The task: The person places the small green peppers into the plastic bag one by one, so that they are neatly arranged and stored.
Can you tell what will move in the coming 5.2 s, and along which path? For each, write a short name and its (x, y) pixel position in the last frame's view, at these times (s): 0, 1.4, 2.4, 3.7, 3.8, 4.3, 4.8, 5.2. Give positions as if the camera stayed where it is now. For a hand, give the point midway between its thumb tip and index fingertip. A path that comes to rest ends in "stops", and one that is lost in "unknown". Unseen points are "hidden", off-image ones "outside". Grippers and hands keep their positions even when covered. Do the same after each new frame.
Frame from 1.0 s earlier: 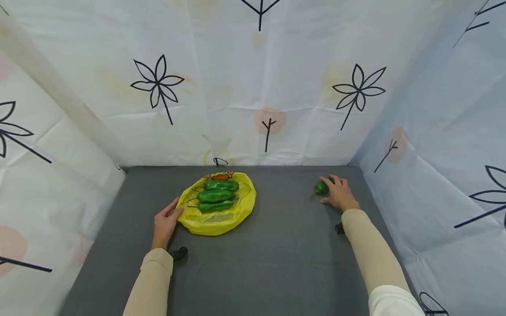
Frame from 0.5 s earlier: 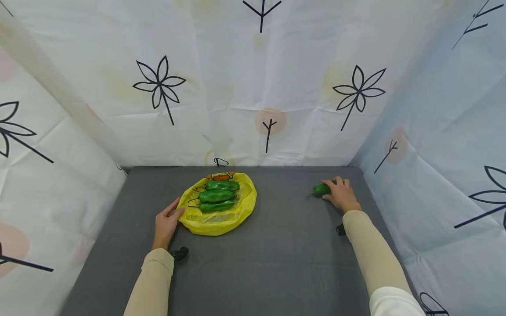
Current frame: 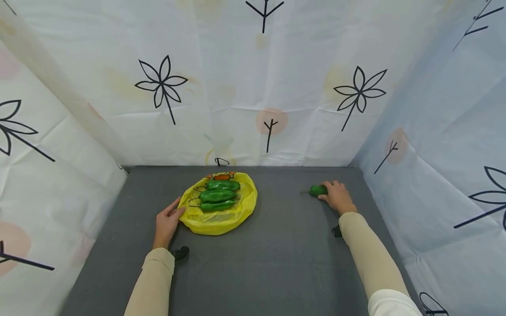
small green pepper: (321, 190) (293, 185) (280, 178) (254, 179) (251, 179) (240, 181) (228, 181) (222, 183)
right hand: (320, 191) (291, 185) (282, 177) (255, 177) (253, 178) (242, 179) (232, 180) (225, 180)

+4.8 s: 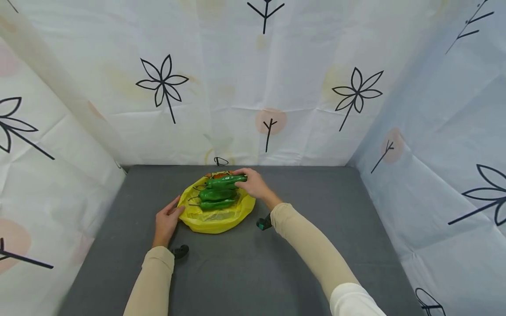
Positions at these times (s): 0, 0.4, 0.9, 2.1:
small green pepper: (228, 180) (221, 182) (216, 183) (212, 184)
right hand: (232, 179) (225, 179) (220, 181) (217, 182)

